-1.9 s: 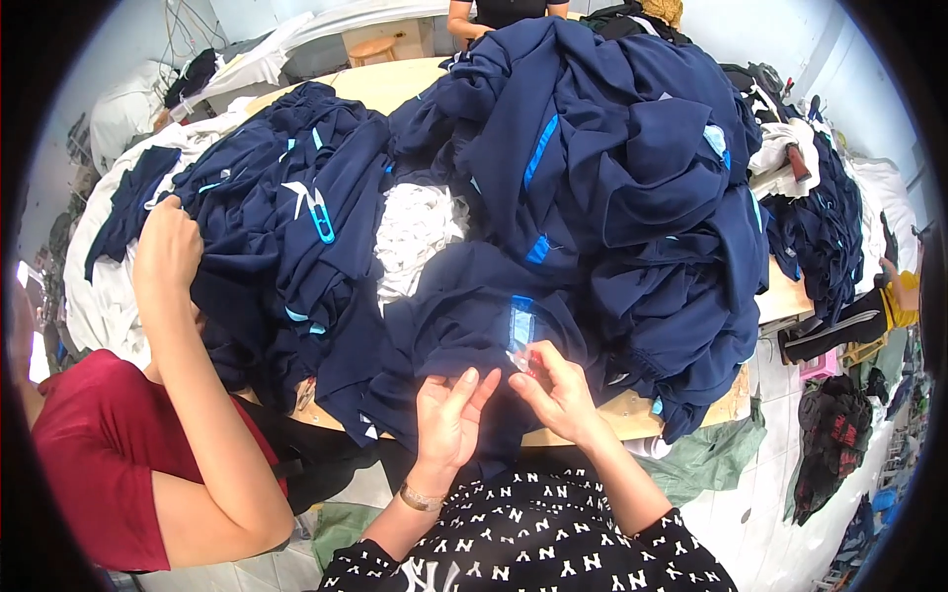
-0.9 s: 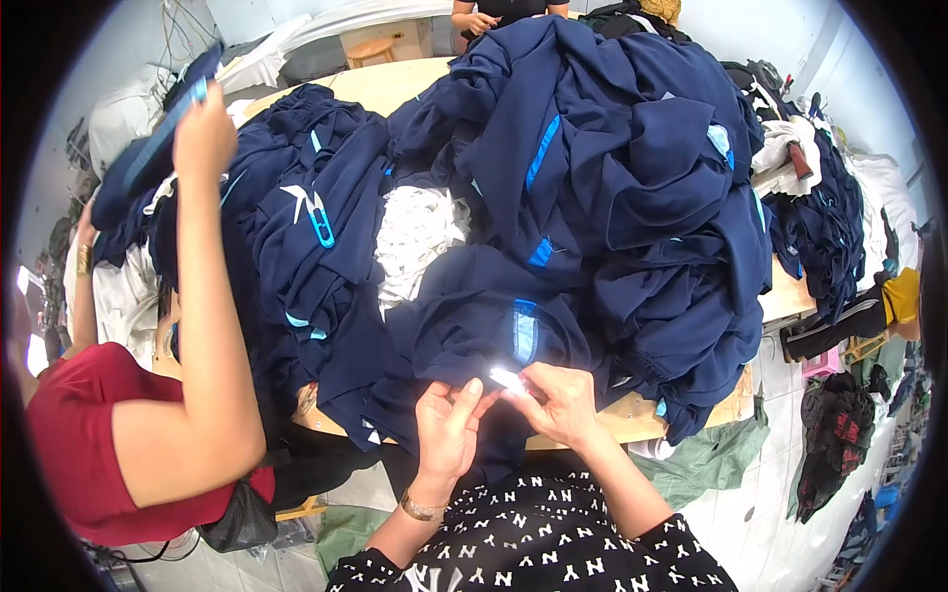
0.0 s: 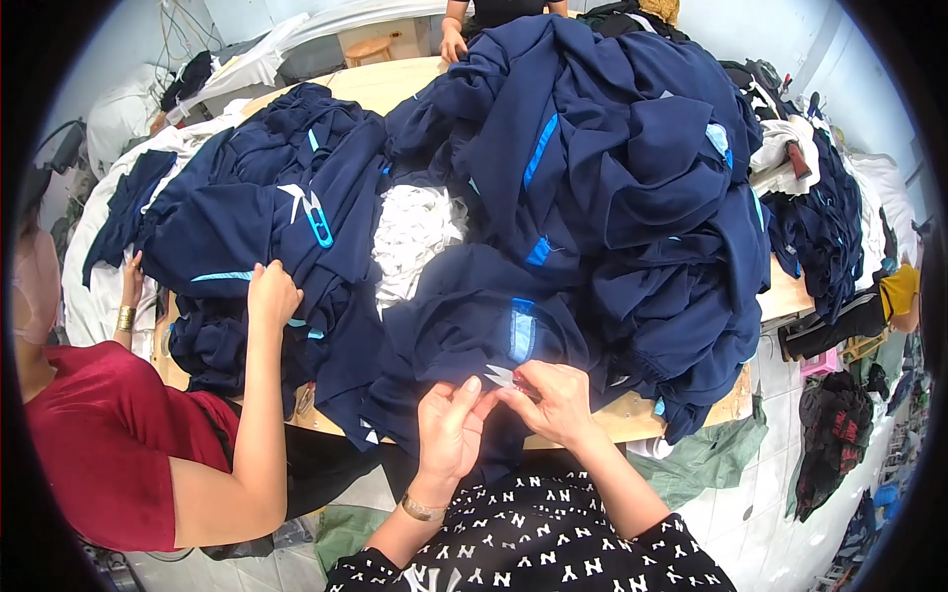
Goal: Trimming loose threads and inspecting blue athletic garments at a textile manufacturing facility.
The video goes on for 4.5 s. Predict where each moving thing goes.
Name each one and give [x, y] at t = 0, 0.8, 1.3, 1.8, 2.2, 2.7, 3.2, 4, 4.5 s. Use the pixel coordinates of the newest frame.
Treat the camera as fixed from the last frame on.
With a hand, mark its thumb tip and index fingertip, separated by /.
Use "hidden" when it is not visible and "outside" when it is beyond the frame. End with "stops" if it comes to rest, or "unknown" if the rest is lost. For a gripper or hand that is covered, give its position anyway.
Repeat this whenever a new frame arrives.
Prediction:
red-handled thread snips: [512, 380] [514, 381] [541, 363] [508, 436] [522, 422] [562, 353] [550, 354] [525, 356] [526, 356]
navy garment with blue trim: [477, 340] [476, 340] [477, 340] [476, 342] [476, 344] [483, 358] [485, 365] stops
left hand: [469, 380]/[479, 373] [472, 383]/[480, 374] [473, 388]/[476, 376] [462, 386]/[465, 391] [463, 387]/[472, 383] [483, 295]/[471, 279] [491, 304]/[484, 309] [504, 328]/[503, 318] [507, 331]/[506, 322]
right hand: [497, 393]/[524, 386] [503, 392]/[530, 389] [525, 371]/[540, 366] [509, 426]/[499, 411] [507, 396]/[510, 392] [550, 346]/[559, 325] [565, 348]/[558, 349] [521, 372]/[551, 359] [524, 371]/[553, 359]

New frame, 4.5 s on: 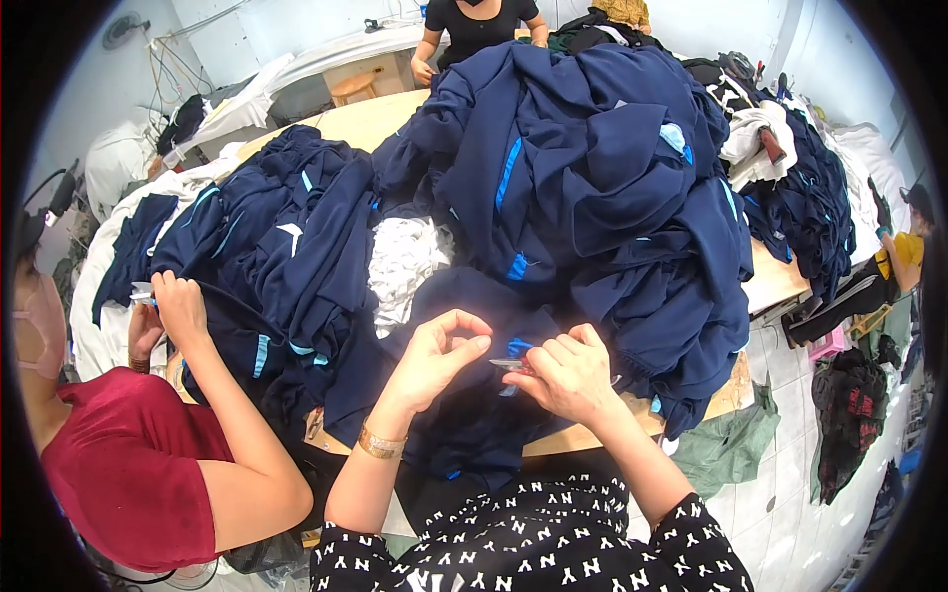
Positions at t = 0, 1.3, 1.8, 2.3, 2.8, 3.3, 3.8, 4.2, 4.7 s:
red-handled thread snips: [512, 364] [526, 357] [520, 359] [538, 338] [540, 331] [534, 356] stops
left hand: [491, 342]/[489, 334] [479, 335]/[492, 333] [487, 340]/[499, 341] [482, 334]/[500, 332] [489, 338]/[498, 323] [487, 342]/[501, 336] [490, 346]/[505, 340] [492, 351]/[506, 347] [492, 341]/[500, 333]
right hand: [512, 379]/[537, 365] [513, 368]/[539, 362] [508, 372]/[536, 364] [508, 362]/[513, 357] [512, 345]/[524, 346] [524, 369]/[549, 351] [525, 378]/[552, 359] [524, 380]/[550, 363] [515, 373]/[523, 343]

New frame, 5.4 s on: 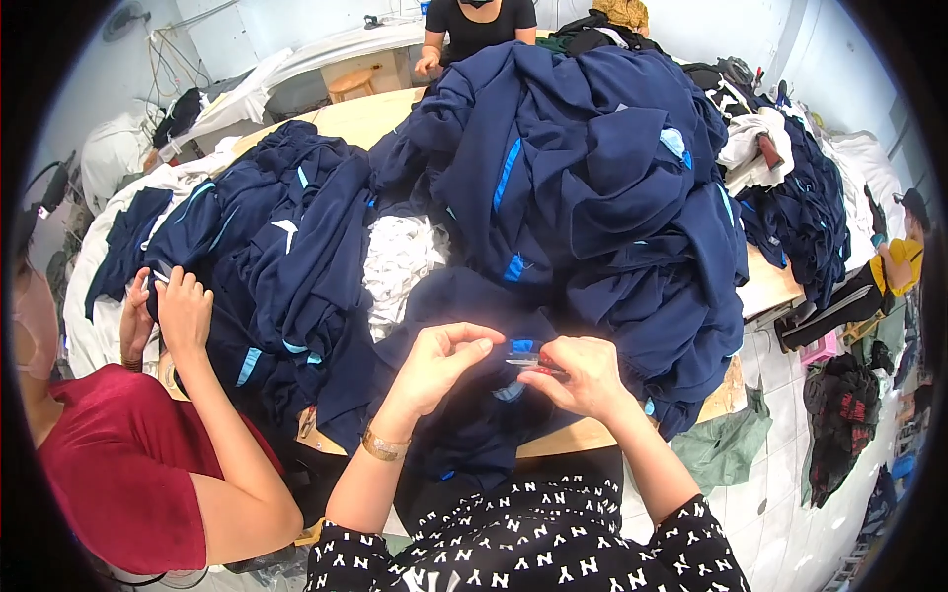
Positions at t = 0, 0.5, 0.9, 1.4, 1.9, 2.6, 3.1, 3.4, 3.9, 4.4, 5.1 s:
red-handled thread snips: [533, 364] [522, 368] [555, 328] [552, 361] [608, 354] [686, 341] [502, 448] [551, 411] [546, 401] [565, 386] [523, 413]
navy garment with blue trim: [477, 379] [478, 379] [479, 380] [492, 376] [494, 368] [480, 378] [461, 366] [465, 362] stops
right hand: [523, 377]/[551, 359] [519, 382]/[547, 367] [539, 347]/[559, 337] [544, 354]/[550, 342] [603, 327]/[627, 338] [655, 346]/[673, 332] [482, 454]/[491, 431] [516, 426]/[534, 414] [511, 419]/[533, 409] [533, 397]/[555, 399] [513, 423]/[537, 419]

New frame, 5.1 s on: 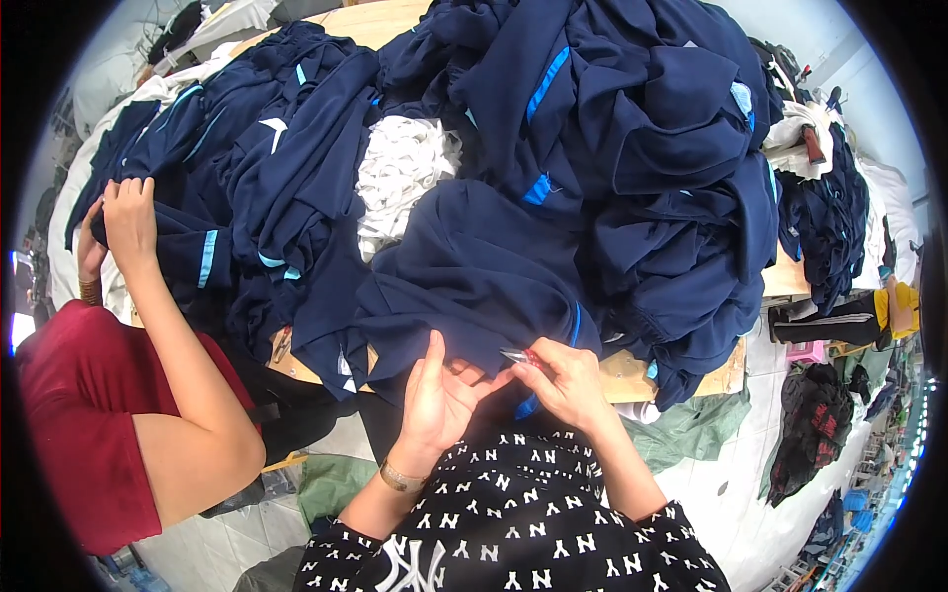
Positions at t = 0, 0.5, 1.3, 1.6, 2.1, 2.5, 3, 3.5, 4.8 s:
red-handled thread snips: [526, 358] [537, 350] [530, 349] [529, 358] [559, 335] [532, 354] [523, 358] [535, 353] [565, 341]
left hand: [430, 334]/[472, 330] [460, 345]/[480, 351] [469, 339]/[473, 359] [493, 350]/[501, 363] [488, 350]/[496, 344] [485, 349]/[494, 343] [487, 351]/[499, 352] [482, 351]/[485, 337] [457, 339]/[492, 345]
right hand: [514, 369]/[540, 367] [513, 362]/[530, 350] [525, 358]/[538, 351] [509, 351]/[513, 331] [530, 349]/[532, 344] [516, 363]/[537, 359] [512, 368]/[533, 360] [522, 362]/[543, 360] [528, 342]/[550, 341]

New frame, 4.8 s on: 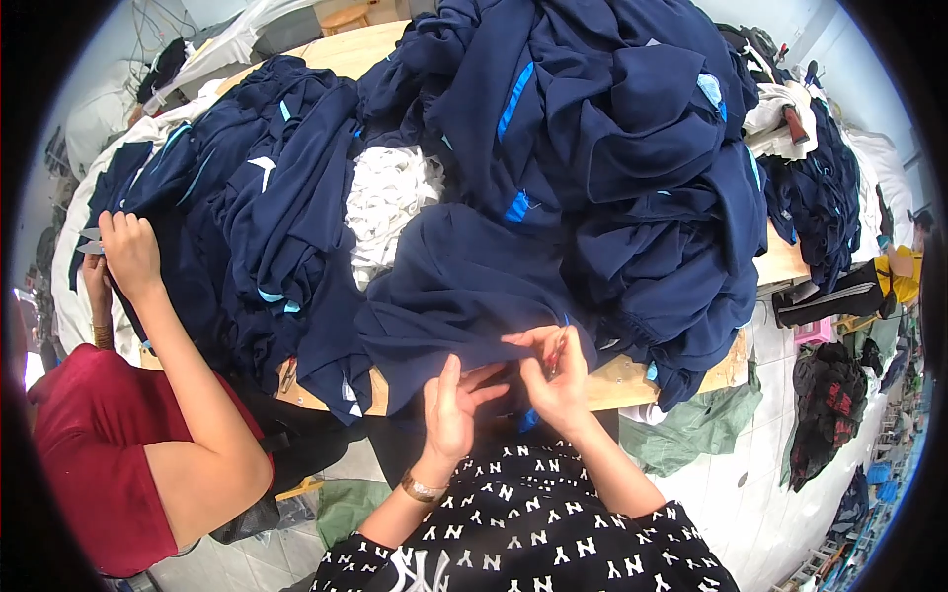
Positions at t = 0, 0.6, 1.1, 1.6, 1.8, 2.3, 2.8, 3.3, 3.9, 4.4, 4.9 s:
red-handled thread snips: [557, 352] [574, 322] [525, 356] [519, 356] [529, 347] [555, 351] [522, 361] [522, 360] [520, 359] [552, 304] [545, 306]
left hand: [452, 359]/[487, 362] [493, 360]/[489, 353] [466, 337]/[466, 345] [466, 339]/[469, 348] [458, 334]/[463, 342] [465, 333]/[470, 342] [460, 330]/[471, 335] [465, 332]/[469, 343] [471, 335]/[473, 344] [475, 337]/[478, 335] [478, 336]/[477, 321]
right hand: [522, 357]/[542, 353] [534, 339]/[557, 338] [519, 373]/[539, 362] [514, 372]/[536, 359] [515, 369]/[538, 350] [523, 351]/[528, 338] [509, 376]/[533, 361] [511, 374]/[539, 363] [510, 373]/[537, 360] [507, 337]/[538, 334] [505, 333]/[529, 332]

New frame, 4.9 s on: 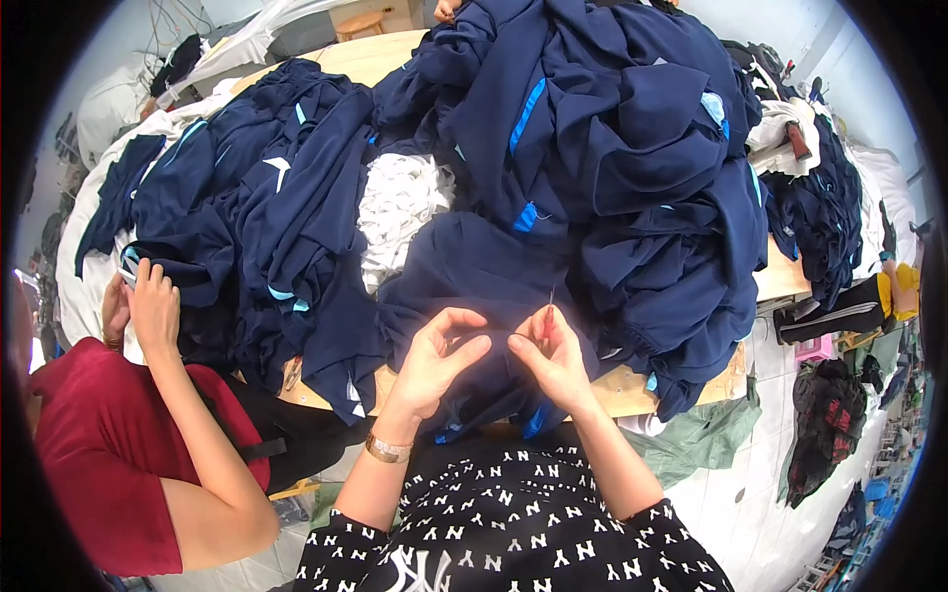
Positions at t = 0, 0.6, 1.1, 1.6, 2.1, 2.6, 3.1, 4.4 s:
red-handled thread snips: [550, 314] [518, 355] [516, 359] [516, 359] [519, 361] [520, 357] [558, 313] [513, 374]
navy garment with blue trim: [483, 303] [481, 308] [481, 310] [481, 310] [482, 309] [482, 310] [483, 321] [467, 316]
left hand: [484, 341]/[483, 326] [480, 341]/[490, 326] [481, 342]/[490, 330] [485, 344]/[494, 334] [483, 343]/[495, 333] [485, 344]/[496, 336] [437, 342]/[439, 308] [403, 378]/[437, 366]
right hand: [510, 339]/[533, 340] [507, 372]/[540, 363] [513, 374]/[545, 366] [513, 374]/[544, 366] [515, 377]/[547, 366] [519, 371]/[548, 362] [538, 314]/[551, 304] [478, 385]/[497, 369]

